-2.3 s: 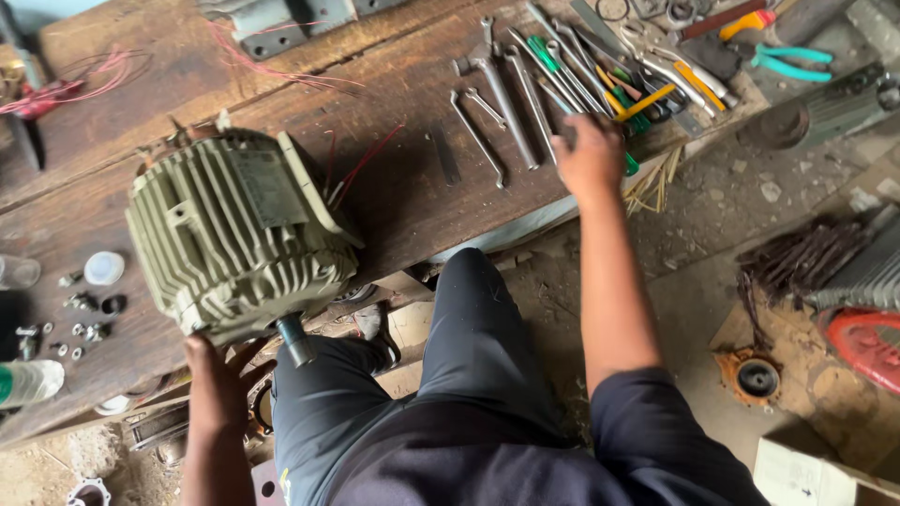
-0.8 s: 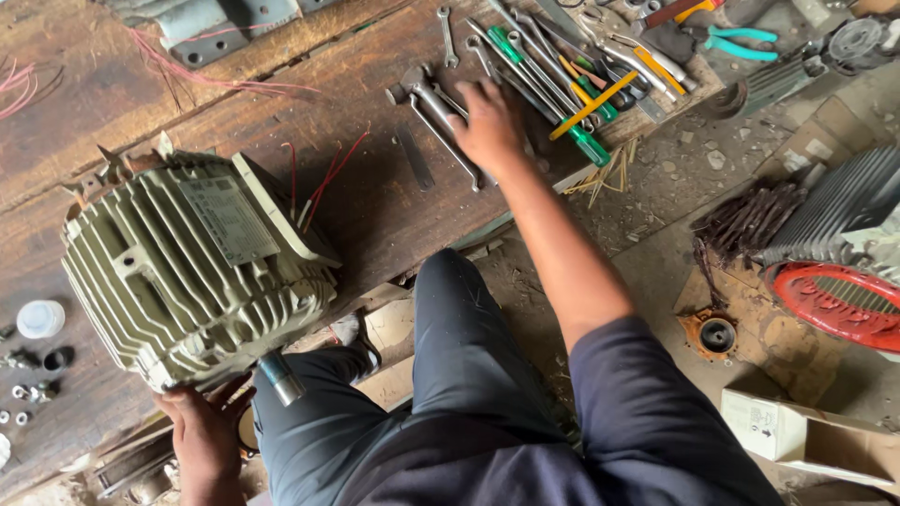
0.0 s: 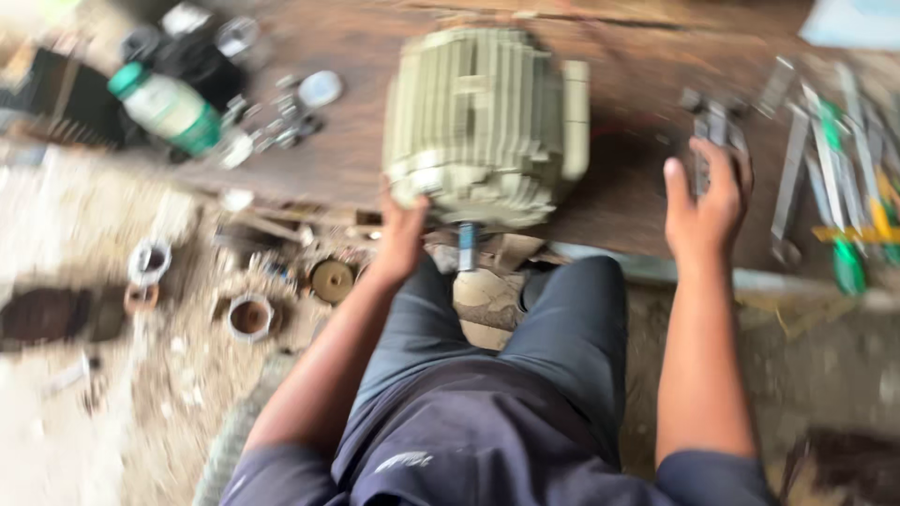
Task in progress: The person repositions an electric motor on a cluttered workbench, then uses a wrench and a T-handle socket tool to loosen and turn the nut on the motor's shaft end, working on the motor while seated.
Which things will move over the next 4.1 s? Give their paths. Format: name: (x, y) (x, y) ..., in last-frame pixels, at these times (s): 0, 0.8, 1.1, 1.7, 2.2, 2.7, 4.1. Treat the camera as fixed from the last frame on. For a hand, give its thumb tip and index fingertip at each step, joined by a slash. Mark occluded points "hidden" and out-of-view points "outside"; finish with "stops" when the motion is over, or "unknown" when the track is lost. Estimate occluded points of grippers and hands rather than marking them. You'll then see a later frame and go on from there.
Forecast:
olive-green finned electric motor: (478, 126) (479, 123) (460, 124) (431, 128) (441, 132) (460, 130) (470, 147)
long steel ring spanner: (700, 148) (700, 148) (700, 148) (700, 148) (713, 169) (697, 204) (458, 231)
steel hammer with metal handle: (719, 138) (694, 165) (694, 165) (706, 175) (721, 154) (731, 170) (731, 170)
left hand: (415, 215)/(411, 182) (427, 213)/(394, 181) (409, 213)/(375, 173) (380, 217)/(353, 187) (388, 216)/(364, 185) (395, 217)/(371, 180) (422, 199)/(406, 188)
right hand: (663, 173)/(685, 152) (445, 189)/(476, 137) (433, 193)/(463, 138) (683, 230)/(693, 223) (727, 188)/(736, 165) (696, 219)/(705, 211) (508, 242)/(509, 232)

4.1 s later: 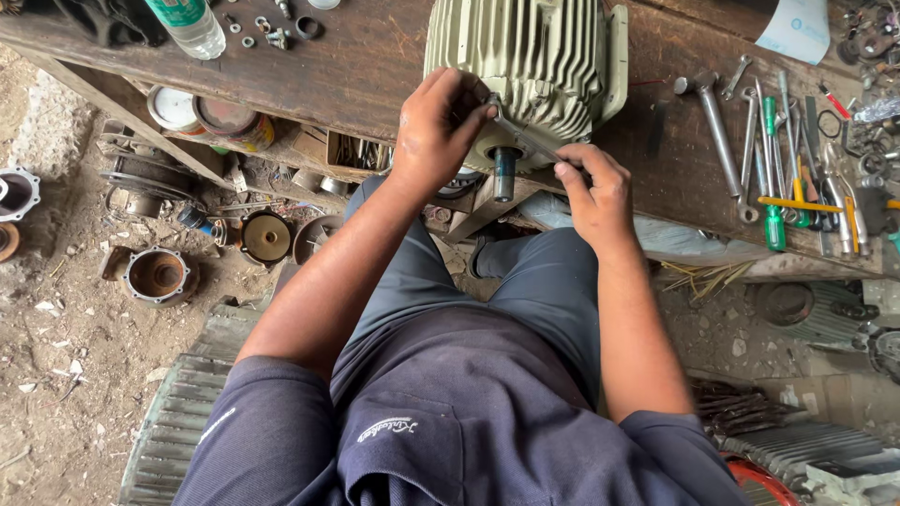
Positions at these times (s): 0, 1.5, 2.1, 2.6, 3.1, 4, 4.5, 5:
long steel ring spanner: (532, 141) (532, 136) (532, 130) (552, 123) (540, 46) (573, 114) (587, 143) (540, 145)
left hand: (490, 108)/(475, 93) (487, 103)/(490, 73) (489, 100)/(492, 74) (490, 101)/(492, 74) (489, 109)/(463, 65) (500, 178)/(447, 139) (482, 156)/(481, 141) (488, 107)/(480, 97)
right hand: (559, 165)/(561, 154) (560, 164)/(556, 187) (566, 164)/(564, 187) (602, 143)/(605, 156) outside/(564, 3) (400, 182)/(403, 177) (669, 137)/(669, 132) (571, 181)/(573, 173)

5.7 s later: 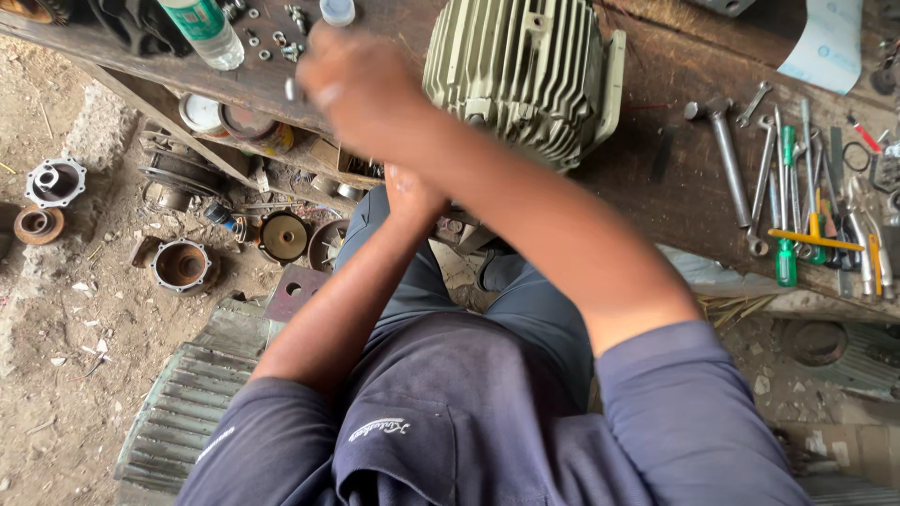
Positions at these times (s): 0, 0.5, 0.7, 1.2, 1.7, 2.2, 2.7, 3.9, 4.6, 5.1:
long steel ring spanner: (539, 202) (548, 229) (610, 243) (514, 207) (537, 201) (540, 198) (541, 199) (577, 200) (620, 187) (636, 195)
left hand: (456, 151)/(443, 124) (462, 235)/(463, 216) (541, 224)/(537, 208) (569, 172)/(585, 163) (561, 158)/(576, 145) (565, 162)/(581, 146) (563, 164)/(577, 152) (567, 177)/(587, 148) (556, 161)/(576, 138) (544, 167)/(566, 133)
right hand: (329, 82)/(308, 60) (576, 222)/(584, 215) (660, 263)/(665, 254) (474, 229)/(469, 226) (516, 226)/(509, 231) (526, 209)/(511, 224) (529, 214)/(518, 228) (571, 215)/(576, 218) (629, 194)/(655, 197) (774, 235)/(719, 202)

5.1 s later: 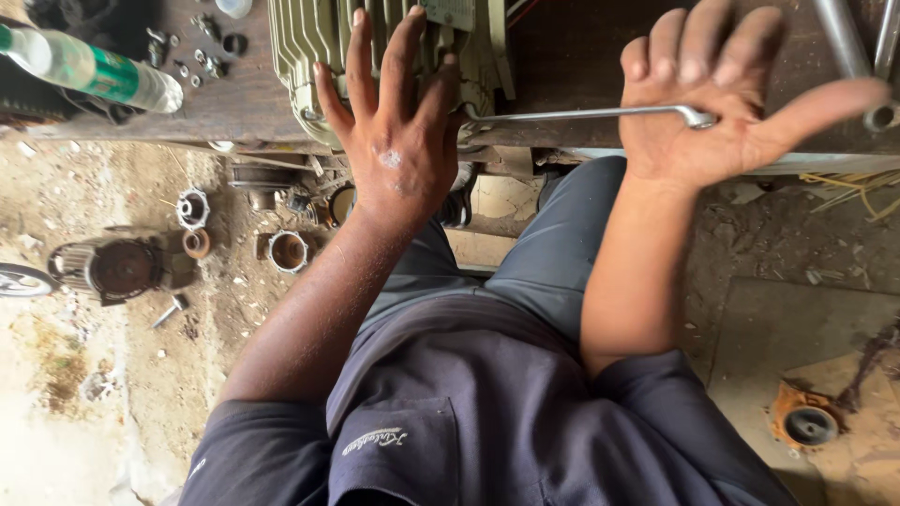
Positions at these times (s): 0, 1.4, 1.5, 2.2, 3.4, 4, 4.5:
long steel ring spanner: (588, 112) (421, 140) (417, 152) (572, 244) (532, 133) (449, 212) (369, 286)
left hand: (448, 117)/(451, 66) (404, 292)/(399, 263) (403, 295)/(402, 266) (494, 266)/(520, 248) (447, 110)/(457, 75) (368, 120)/(330, 57) (371, 269)/(373, 225)
right hand: (847, 113)/(715, 90) (315, 222)/(325, 200) (319, 234)/(331, 210) (862, 215)/(763, 213) (560, 147)/(567, 145) (289, 133)/(273, 124) (328, 299)/(319, 290)

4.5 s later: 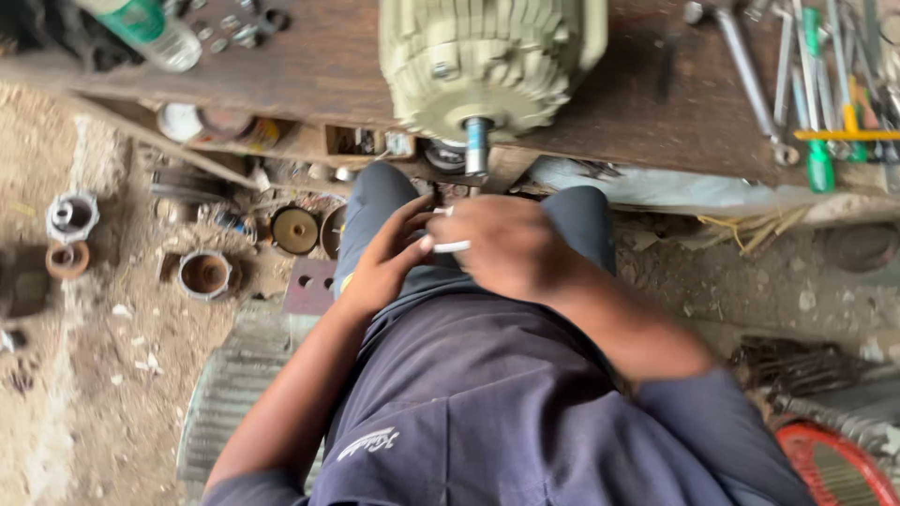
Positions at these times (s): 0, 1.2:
long steel ring spanner: (450, 247) (330, 139)
left hand: (422, 245)/(424, 204) (411, 145)/(401, 138)
right hand: (453, 237)/(454, 224) (370, 216)/(371, 200)

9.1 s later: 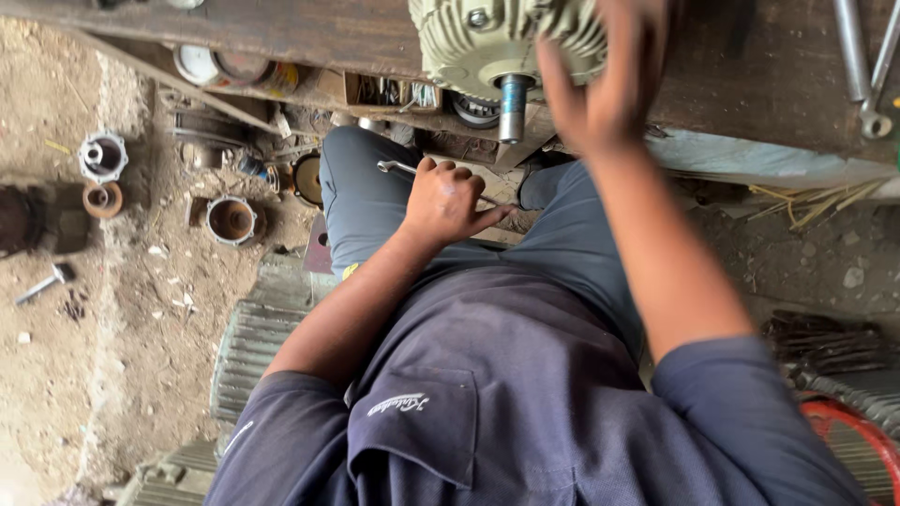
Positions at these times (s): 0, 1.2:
long steel ring spanner: (443, 183) (526, 158)
left hand: (509, 211)/(467, 201) (523, 81)/(502, 106)

